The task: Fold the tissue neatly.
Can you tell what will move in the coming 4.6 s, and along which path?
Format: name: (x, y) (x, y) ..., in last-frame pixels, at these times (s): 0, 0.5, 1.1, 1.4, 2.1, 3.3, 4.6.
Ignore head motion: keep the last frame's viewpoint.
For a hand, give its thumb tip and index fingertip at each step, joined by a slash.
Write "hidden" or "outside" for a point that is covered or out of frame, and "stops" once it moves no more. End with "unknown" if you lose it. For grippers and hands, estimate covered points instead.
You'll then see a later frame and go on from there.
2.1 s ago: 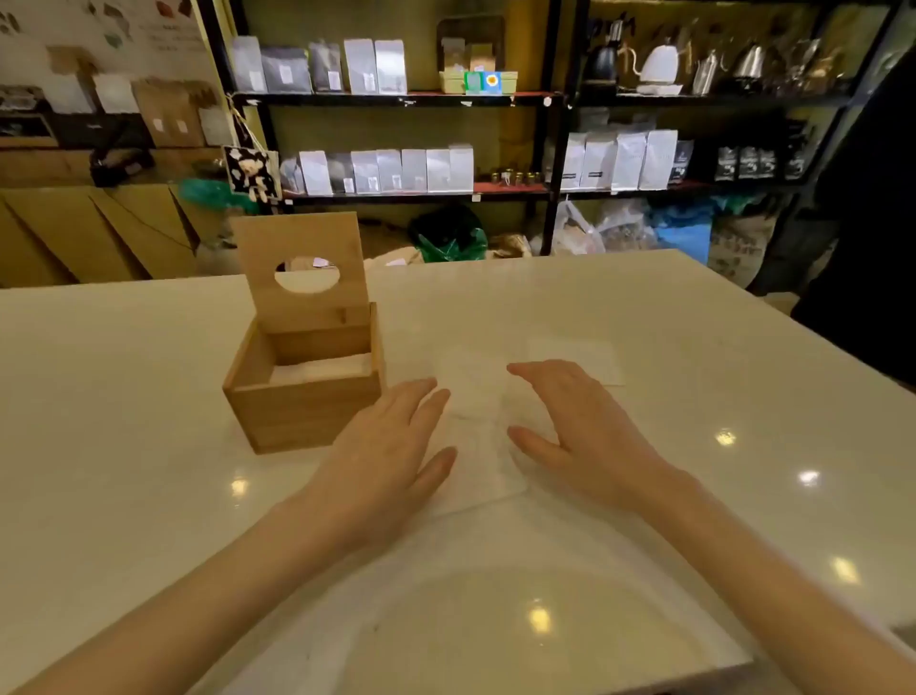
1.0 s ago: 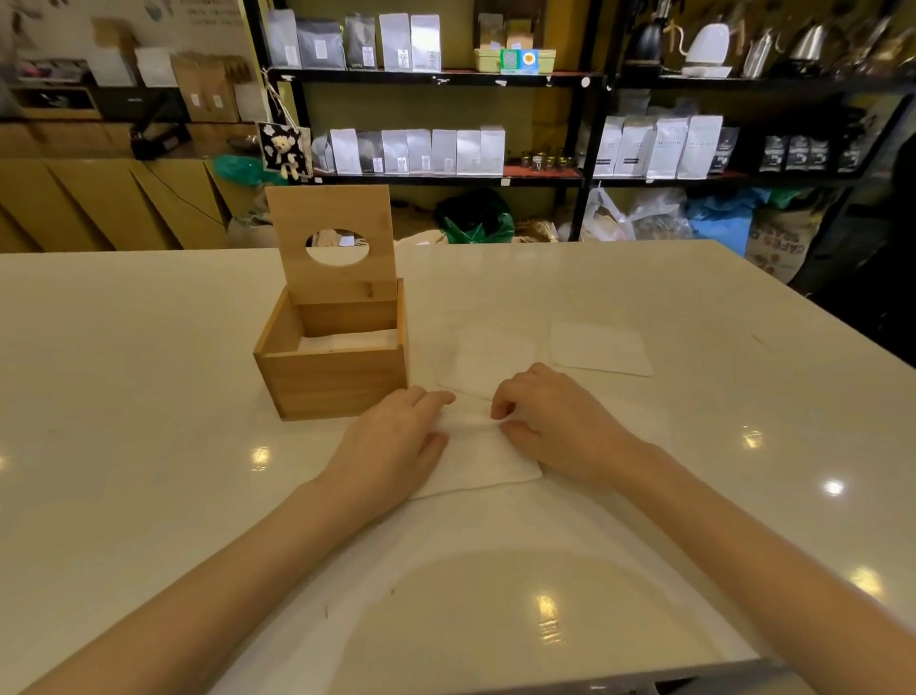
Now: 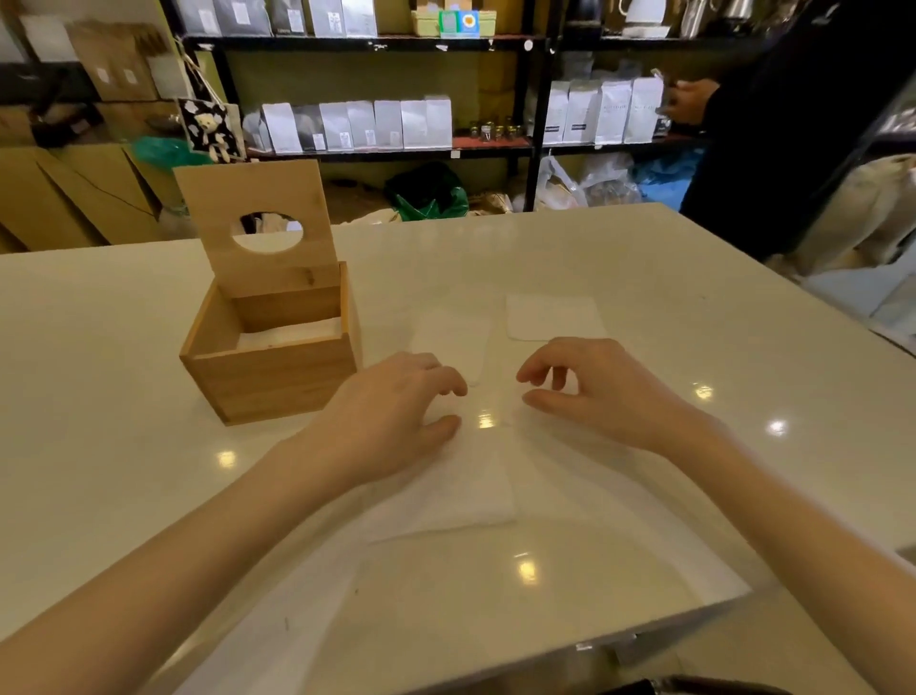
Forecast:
white tissue: hidden (568, 400) (556, 392) (528, 364) (437, 478) (441, 485) (434, 495)
white tissue: (448, 341) (448, 341) (448, 341) (448, 341) (448, 341) (448, 341) (465, 357)
left hand: (471, 406)/(477, 374) (542, 355)/(539, 347) (523, 351)/(523, 350) (500, 325)/(501, 316) (400, 432)/(407, 437) (405, 436)/(407, 411) (480, 317)/(488, 323)
right hand: (523, 393)/(513, 377) (610, 372)/(600, 355) (597, 366)/(584, 347) (561, 322)/(556, 332) (463, 428)/(460, 435) (477, 428)/(468, 404) (477, 363)/(468, 375)

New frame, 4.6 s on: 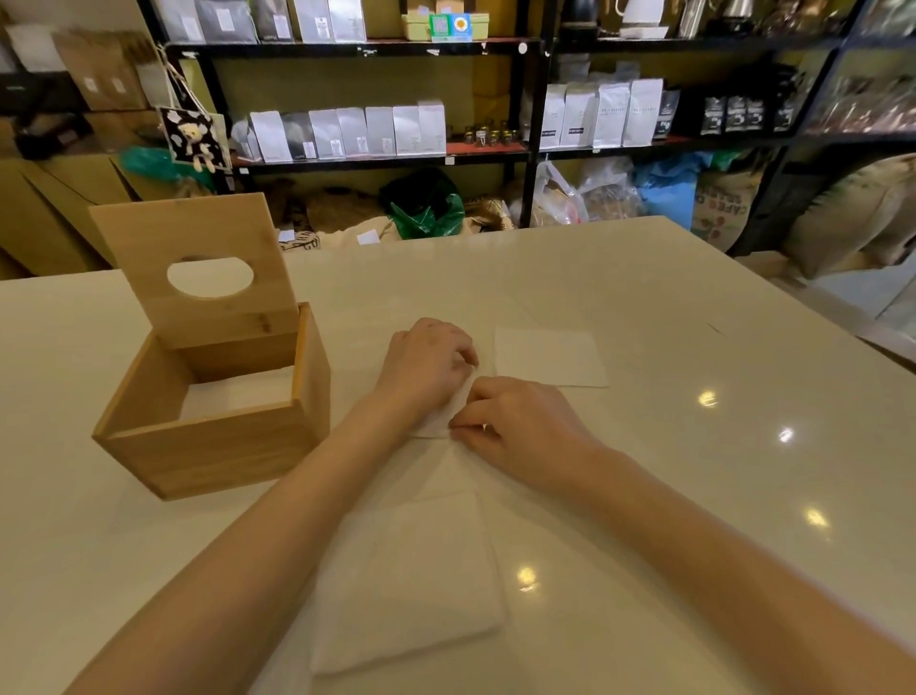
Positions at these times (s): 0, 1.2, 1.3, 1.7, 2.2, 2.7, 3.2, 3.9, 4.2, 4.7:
white tissue: (449, 401) (420, 554) (413, 564) (413, 560) (417, 549) (423, 549) (411, 562) stops
white tissue: (550, 357) (550, 357) (550, 357) (550, 357) (550, 357) (550, 357) (550, 357) (548, 361) (547, 366) (534, 388)
left hand: (466, 355)/(475, 360) (353, 518)/(353, 518) (351, 529)/(349, 531) (348, 526)/(349, 530) (351, 521)/(348, 517) (366, 487)/(365, 463) (481, 358)/(486, 355) (506, 324)/(498, 324) (500, 331)/(504, 328) (479, 338)/(490, 342)
right hand: (460, 417)/(450, 427) (450, 493)/(453, 498) (449, 505)/(449, 517) (451, 504)/(451, 514) (457, 497)/(454, 506) (472, 492)/(472, 482) (595, 374)/(580, 382) (591, 327)/(580, 330) (589, 340)/(582, 338) (573, 334)/(563, 337)

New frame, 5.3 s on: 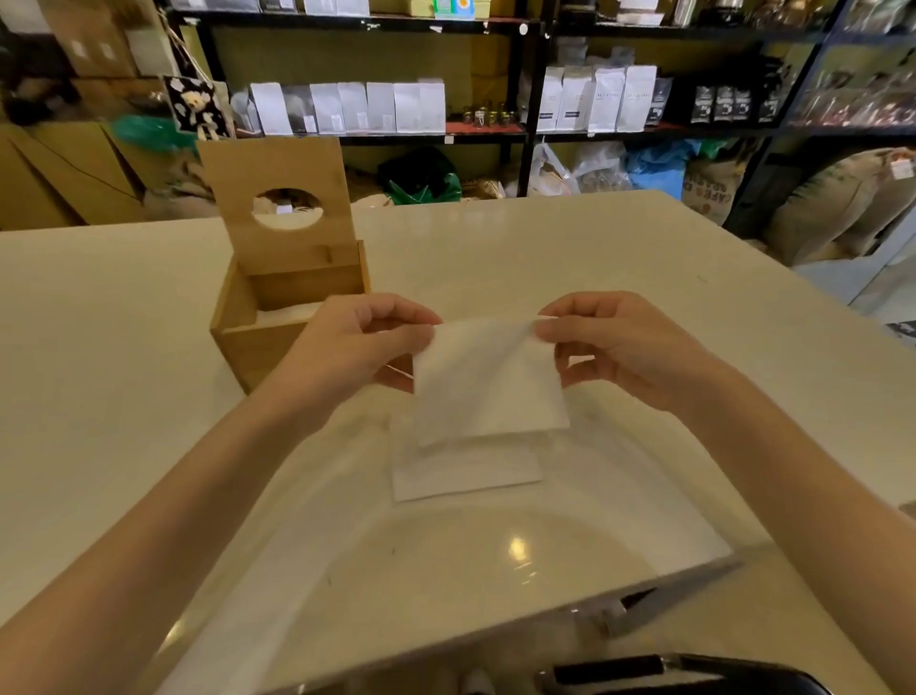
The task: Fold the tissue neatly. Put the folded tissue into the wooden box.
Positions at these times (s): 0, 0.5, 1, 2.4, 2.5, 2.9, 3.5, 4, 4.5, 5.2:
white tissue: (488, 380) (465, 447) (462, 442) (451, 439) (442, 437) (389, 409) (288, 274) (305, 293) (315, 313) (310, 305)
left hand: (434, 326)/(448, 320) (411, 399)/(418, 401) (410, 398)/(418, 396) (412, 390)/(410, 389) (404, 386)/(405, 378) (358, 370)/(362, 380) (255, 241)/(252, 237) (265, 269)/(265, 270) (252, 299)/(260, 301) (269, 318)/(264, 299)
right hand: (531, 331)/(530, 335) (503, 402)/(502, 407) (509, 395)/(504, 402) (493, 407)/(473, 387) (483, 404)/(474, 397) (435, 362)/(438, 369) (322, 232)/(325, 234) (334, 257)/(335, 261) (344, 259)/(345, 270) (339, 298)/(339, 284)

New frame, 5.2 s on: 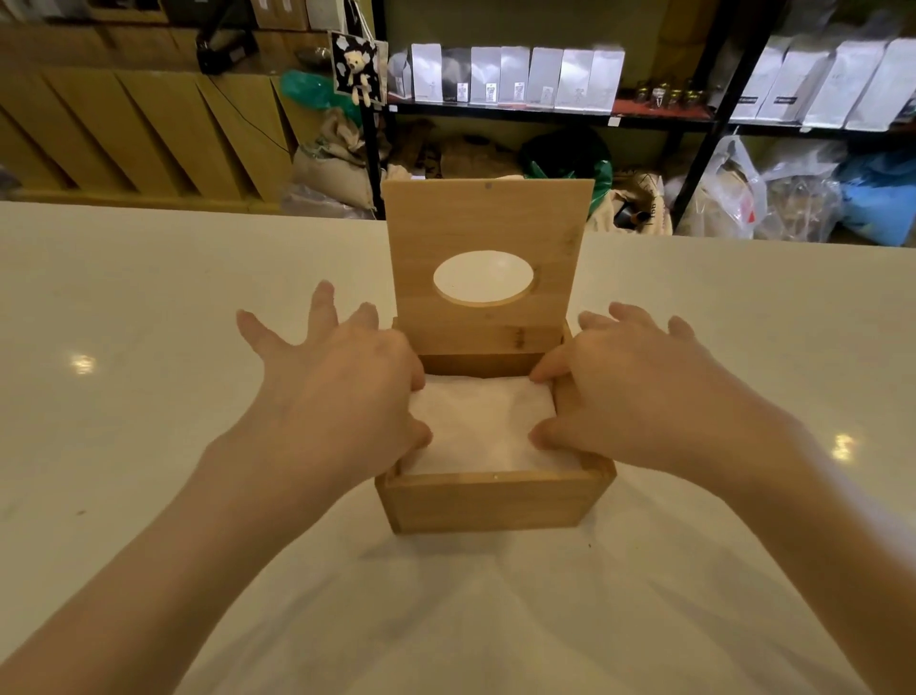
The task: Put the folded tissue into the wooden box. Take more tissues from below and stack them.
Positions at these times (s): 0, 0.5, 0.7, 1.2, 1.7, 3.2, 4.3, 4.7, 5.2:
left hand: (424, 426)/(418, 384) (380, 434)/(404, 377) (387, 436)/(405, 384) (463, 426)/(418, 383) (462, 338)/(443, 323) outside (475, 689)/(473, 651) (474, 643)/(465, 649) (479, 641)/(480, 599)
right hand: (529, 427)/(522, 386) (549, 446)/(535, 389) (534, 453)/(538, 404) (523, 417)/(571, 408) (539, 362)/(529, 342) outside outside/(568, 639) (542, 651)/(544, 606) (546, 666)/(549, 622)

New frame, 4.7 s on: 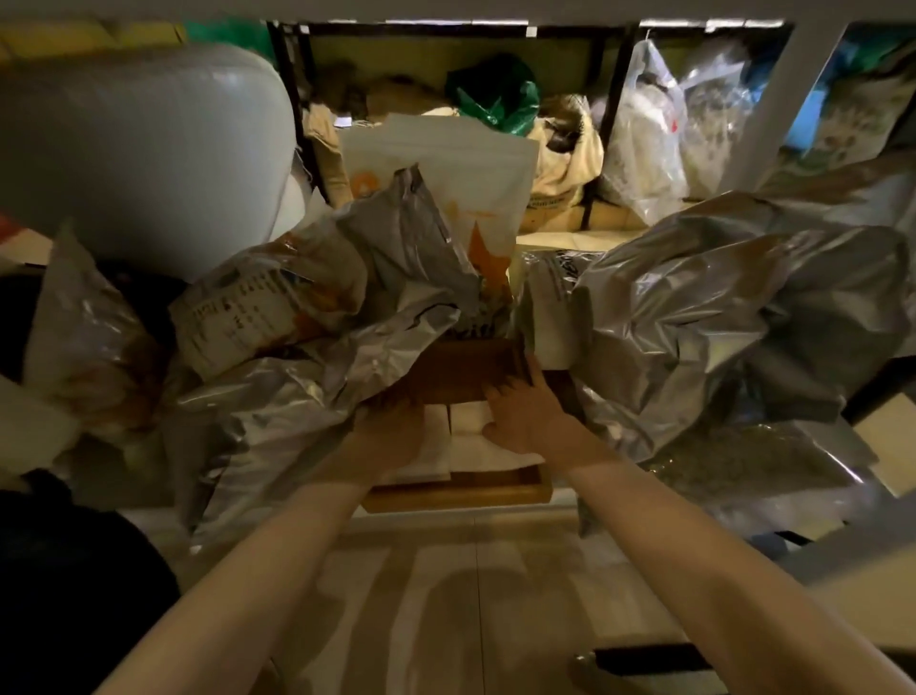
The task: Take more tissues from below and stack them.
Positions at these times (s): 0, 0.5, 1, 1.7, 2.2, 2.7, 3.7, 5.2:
stack of white tissues: (488, 437) (494, 442) (512, 437) hidden hidden hidden outside hidden
left hand: (402, 430)/(396, 451) (410, 432)/(411, 398) (417, 425)/(423, 402) outside/(490, 570) unknown
right hand: (482, 419)/(484, 384) (490, 436)/(490, 399) (512, 418)/(506, 398) outside/(837, 506) unknown

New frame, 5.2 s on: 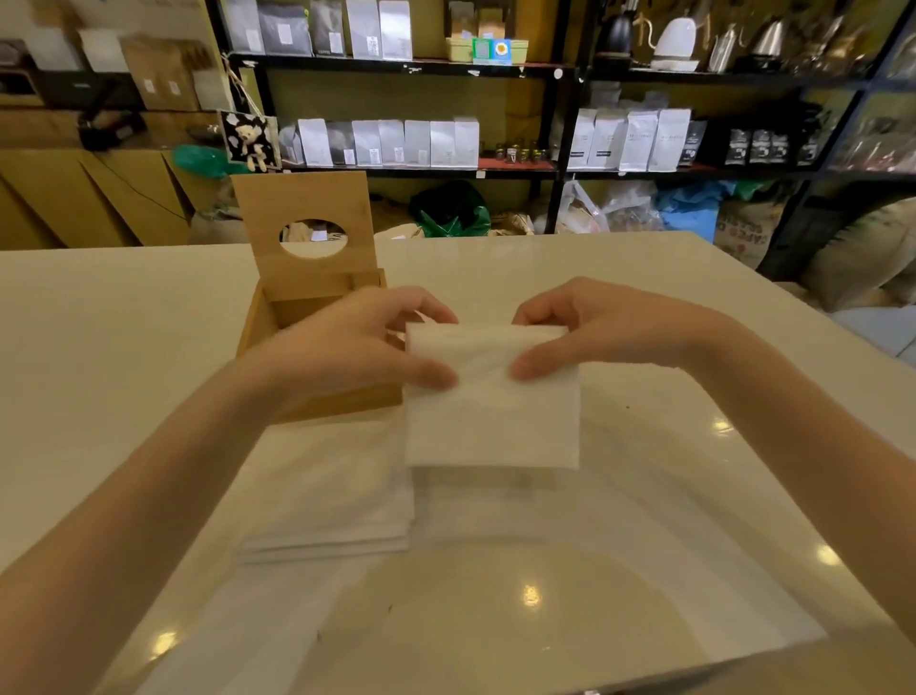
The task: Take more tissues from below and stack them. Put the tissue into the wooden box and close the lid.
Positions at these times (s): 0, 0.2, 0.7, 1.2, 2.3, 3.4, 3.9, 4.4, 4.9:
stack of white tissues: (494, 396) (422, 372) (330, 473) (335, 471) (330, 491) (314, 298) (328, 311) (337, 324) (337, 332)
left hand: (462, 379)/(471, 329) (356, 334)/(372, 298) (285, 437)/(288, 427) (292, 442)/(293, 416) (301, 480)/(285, 441) (262, 252)/(268, 263) (285, 273)/(274, 289) (299, 297)/(279, 302) (308, 312)/(279, 317)
right hand: (504, 370)/(504, 366) (445, 331)/(434, 335) (353, 429)/(359, 432) (359, 424)/(369, 393) (369, 476)/(374, 432) (346, 259)/(358, 263) (352, 284)/(365, 286) (355, 296)/(372, 302) (352, 301)/(377, 298)

